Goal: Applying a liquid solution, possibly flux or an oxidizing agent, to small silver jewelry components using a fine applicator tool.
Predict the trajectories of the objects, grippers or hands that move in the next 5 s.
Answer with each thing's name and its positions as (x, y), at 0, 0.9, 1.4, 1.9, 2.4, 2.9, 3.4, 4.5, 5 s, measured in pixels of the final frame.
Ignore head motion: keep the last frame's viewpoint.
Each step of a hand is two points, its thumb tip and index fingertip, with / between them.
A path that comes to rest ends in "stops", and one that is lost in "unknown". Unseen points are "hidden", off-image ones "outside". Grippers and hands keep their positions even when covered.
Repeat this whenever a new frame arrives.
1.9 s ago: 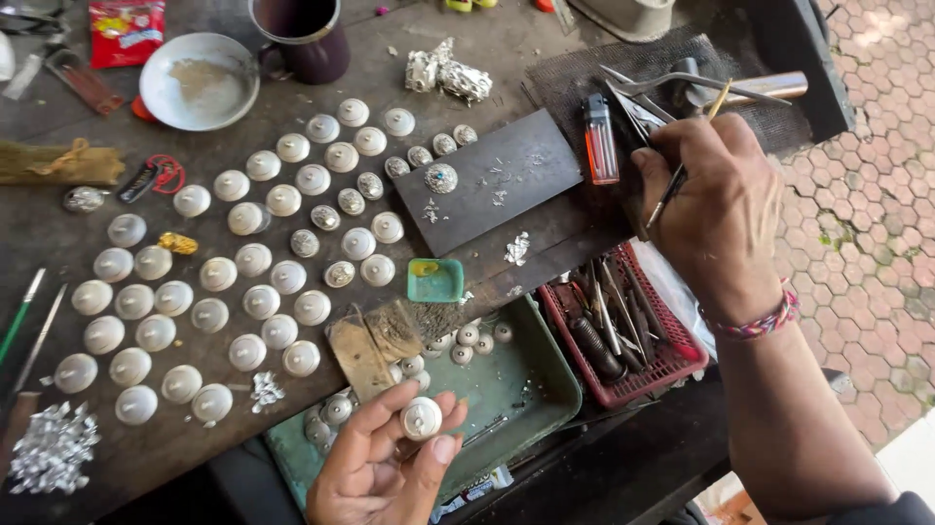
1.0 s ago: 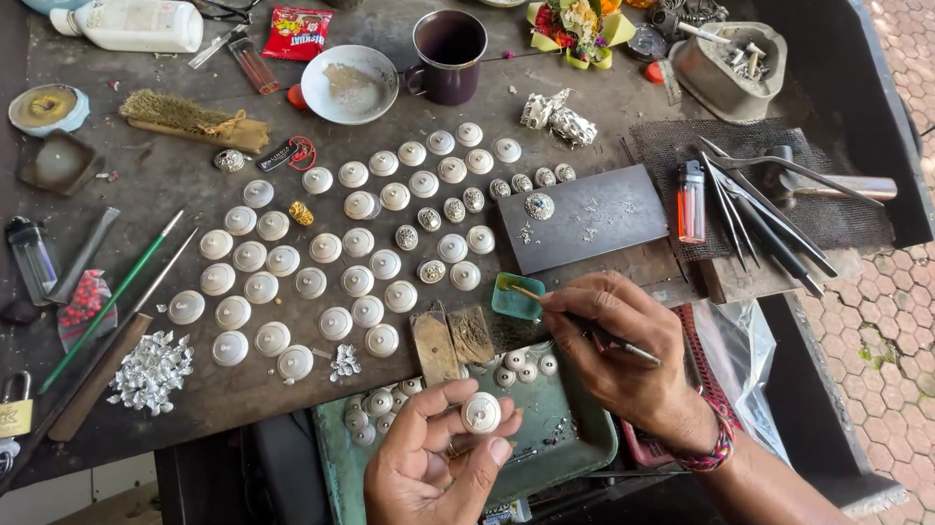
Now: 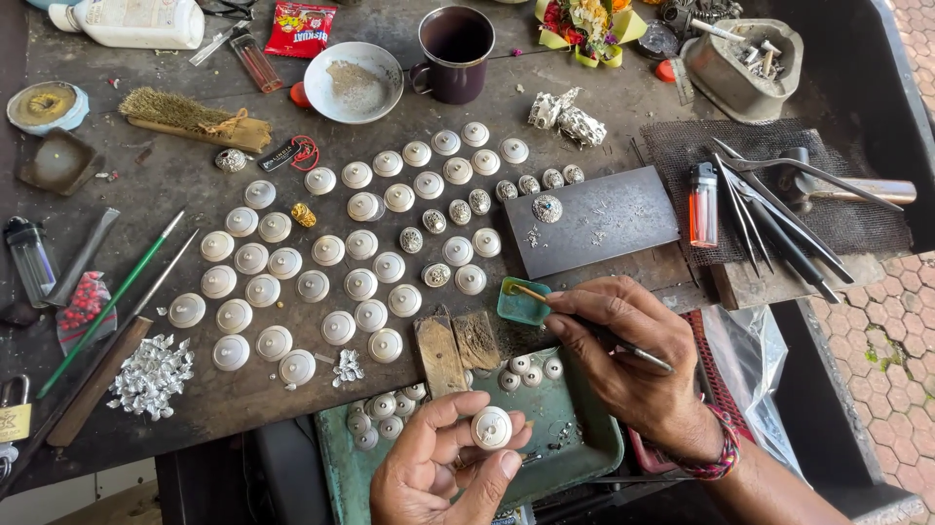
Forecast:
fine black brush with tan tip: (596, 328) (603, 451) (603, 455) (603, 455) (637, 431) (601, 330) (596, 332) (611, 331) (606, 330)
left hand: (517, 448)/(489, 400) (497, 453)/(476, 398) (503, 453)/(481, 403) (505, 454)/(482, 402) (508, 447)/(482, 402) stops
right hand: (552, 319)/(552, 304) (562, 458)/(558, 446) (551, 461)/(548, 447) (552, 461)/(550, 448) (578, 423)/(572, 414) (563, 314)/(561, 313) (553, 318)/(554, 313) (565, 322)/(572, 314) (567, 315)/(562, 306)

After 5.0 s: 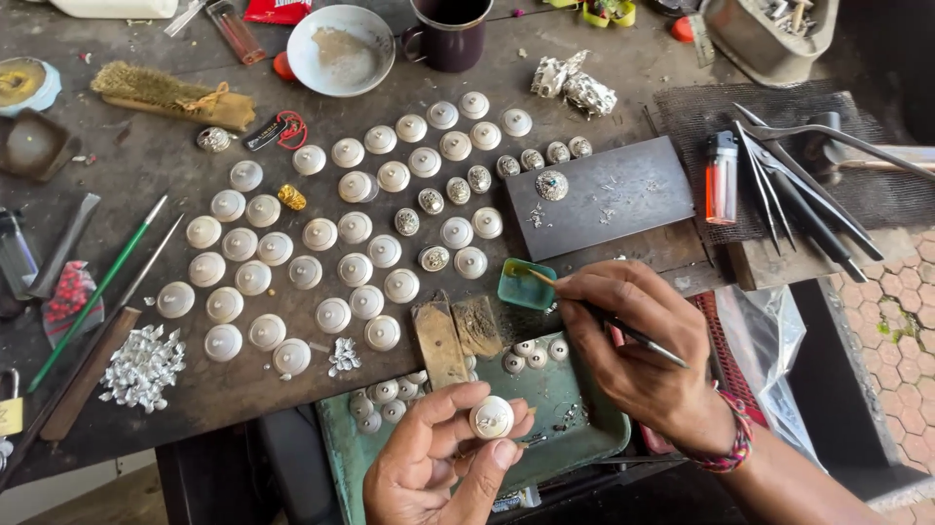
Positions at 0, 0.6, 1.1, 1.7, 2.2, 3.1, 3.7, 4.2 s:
fine black brush with tan tip: (608, 318) (607, 317) (597, 316) (651, 335) (605, 317) (650, 406) (612, 426) (609, 423)
right hand: (567, 301)/(560, 292) (562, 303)/(559, 290) (554, 305)/(551, 288) (603, 336)/(595, 321) (560, 308)/(557, 301) (592, 408)/(587, 390) (560, 439)/(556, 419) (563, 433)/(559, 417)

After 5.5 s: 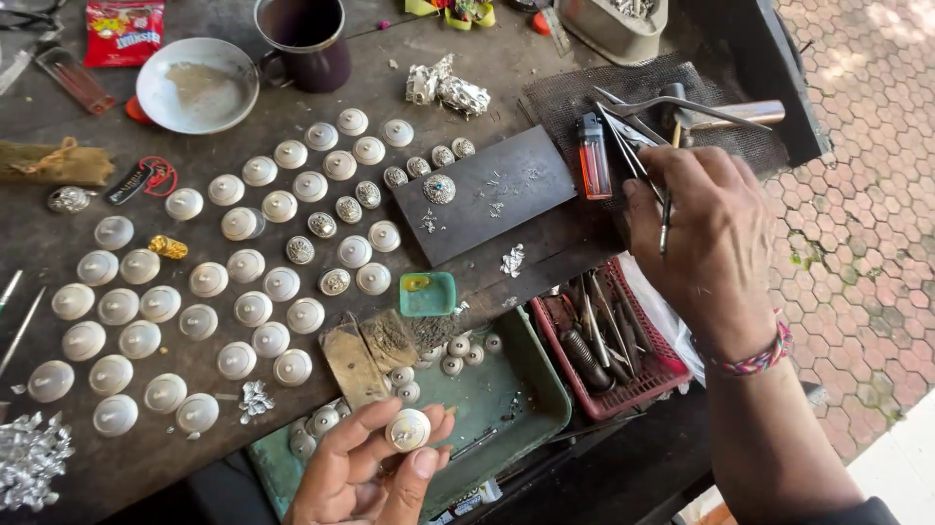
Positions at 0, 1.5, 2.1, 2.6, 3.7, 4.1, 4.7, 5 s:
fine black brush with tan tip: (669, 190) (536, 302) (521, 411) (501, 438) (498, 426) stops
metal tweezers: (628, 149) (521, 289) (532, 429) (504, 462) (509, 443) stops
right hand: (631, 186)/(641, 157) (492, 296)/(492, 285) (492, 435)/(489, 410) (467, 468)/(470, 441) (465, 456)/(471, 431) stops

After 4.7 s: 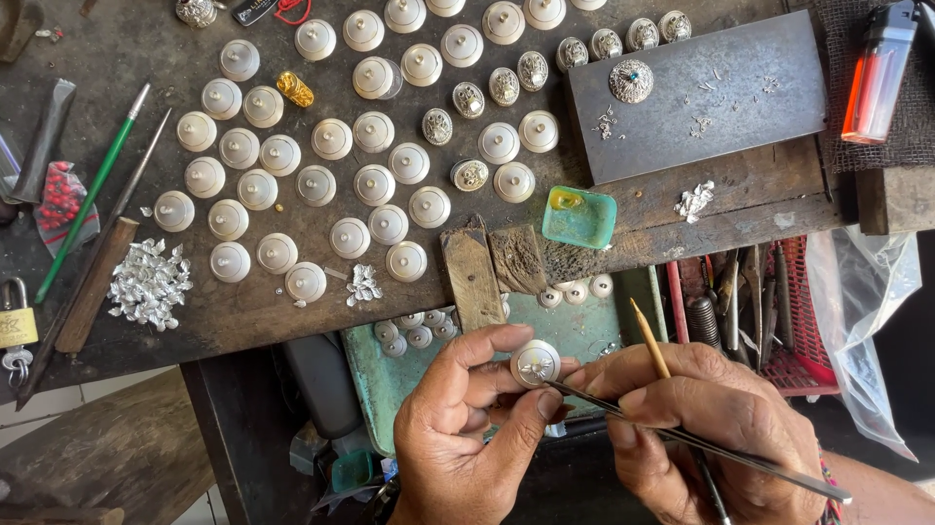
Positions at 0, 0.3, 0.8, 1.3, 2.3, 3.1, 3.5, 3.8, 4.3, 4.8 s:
domed silver bead: (535, 365) (535, 363) (534, 364) (536, 367) (528, 356) (531, 360) (540, 362) (550, 366) (564, 375) (564, 372)
fine black brush with tan tip: (679, 411) (677, 411) (678, 413) (690, 418) (808, 314) (747, 274) (776, 279) (751, 389) (727, 415) (720, 408)
metal tweezers: (695, 439) (693, 437) (694, 440) (711, 449) (821, 304) (736, 256) (765, 265) (764, 389) (730, 422) (725, 415)
left hand: (555, 392)/(527, 335) (554, 392)/(526, 335) (554, 393)/(526, 337) (556, 395)/(528, 339) (546, 379)/(521, 327) (545, 389)/(527, 326) (563, 385)/(538, 325) (563, 393)/(555, 332) (572, 397)/(570, 337) (574, 392)/(570, 334)
right hand: (622, 431)/(642, 407) (621, 425)/(640, 409) (622, 430)/(641, 406) (634, 434)/(648, 418) (719, 290)/(745, 268) (681, 260)/(696, 232) (708, 274)/(714, 246) (701, 389)/(684, 367) (699, 425)/(663, 398) (699, 418)/(657, 392)

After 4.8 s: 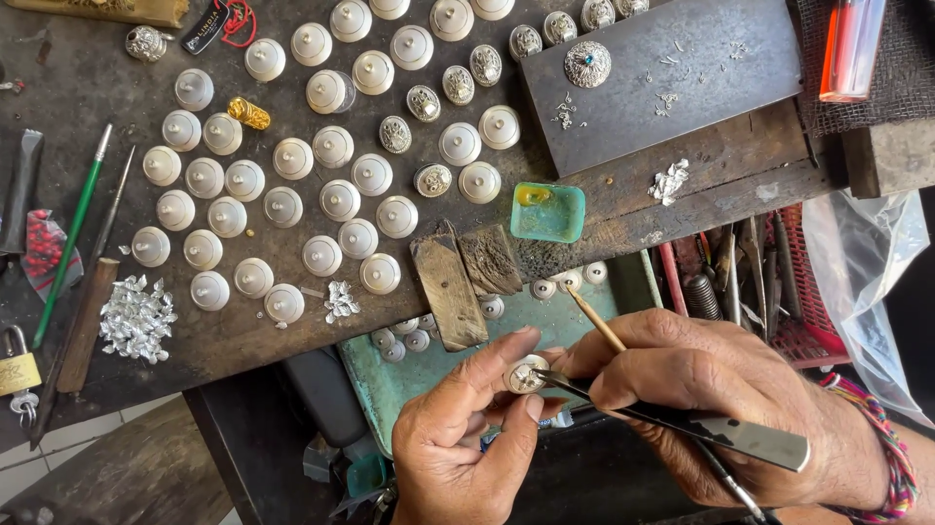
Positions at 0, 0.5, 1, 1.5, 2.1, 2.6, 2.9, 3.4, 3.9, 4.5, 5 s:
domed silver bead: (526, 375) (527, 374) (517, 385) (517, 386) (518, 384) (517, 385) (518, 386) (518, 388) (519, 386) (518, 385) (468, 364)
fine black brush with tan tip: (668, 408) (686, 399) (663, 405) (670, 408) (664, 405) (663, 403) (663, 406) (664, 407) (660, 403) (681, 394) (713, 376)
metal tweezers: (672, 416) (695, 411) (669, 401) (672, 398) (665, 392) (664, 392) (667, 396) (666, 398) (660, 390) (685, 386) (721, 354)
left hand: (539, 394)/(529, 335) (542, 399)/(529, 339) (546, 408)/(512, 362) (547, 410)/(511, 363) (549, 411)/(509, 361) (549, 410)/(510, 360) (550, 411)/(513, 362) (551, 412)/(510, 363) (550, 411)/(512, 361) (548, 408)/(508, 359) (501, 391)/(462, 343)
right hand: (645, 420)/(606, 395) (655, 417)/(624, 387) (609, 409)/(632, 390) (606, 406)/(615, 382) (600, 402)/(610, 374) (604, 400)/(612, 376) (604, 407)/(609, 380) (602, 403)/(619, 382) (597, 402)/(603, 375) (611, 392)/(626, 377) (636, 362)/(646, 350)

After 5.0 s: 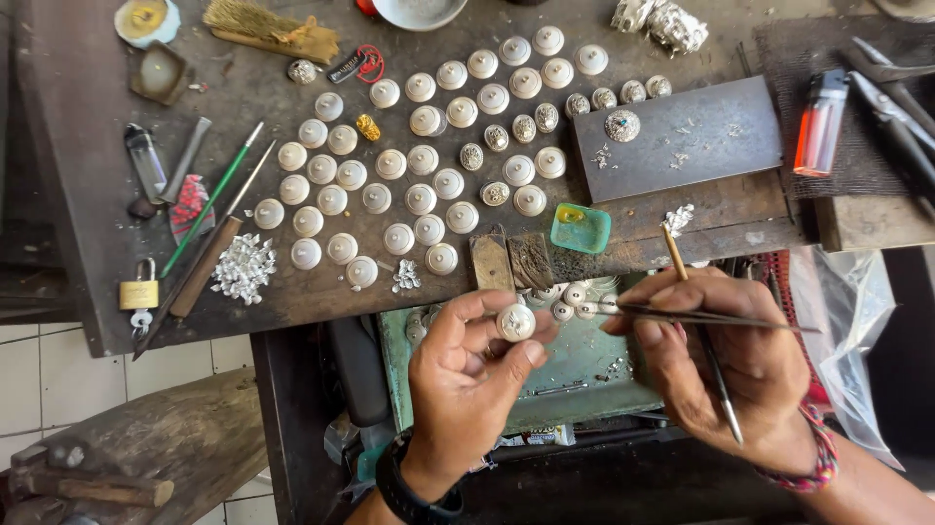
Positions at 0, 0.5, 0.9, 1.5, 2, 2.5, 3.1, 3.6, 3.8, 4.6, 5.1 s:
domed silver bead: (516, 322) (515, 333) (523, 353) (516, 308) (505, 283) stops
fine black brush with tan tip: (703, 334) (726, 344) (741, 338) (748, 356) (627, 347) (607, 326) (602, 322) (602, 321) (599, 321) (601, 323) (613, 322)
metal tweezers: (709, 318) (732, 326) (738, 320) (753, 346) (623, 352) (606, 334) (603, 331) (601, 330) (598, 329) (600, 331) (613, 330)
left hand: (539, 347)/(514, 306) (534, 360)/(514, 319) (544, 374)/(519, 332) (538, 335)/(510, 290) (526, 301)/(501, 263) stops
right hand: (647, 323)/(655, 314) (670, 324)/(694, 309) (693, 315)/(717, 300) (689, 341)/(700, 321) (571, 338)/(581, 344) (563, 331)/(580, 312) (562, 330)/(573, 308) (561, 327)/(572, 310) (560, 325)/(570, 309) (560, 327)/(573, 309) (570, 326)/(585, 309)

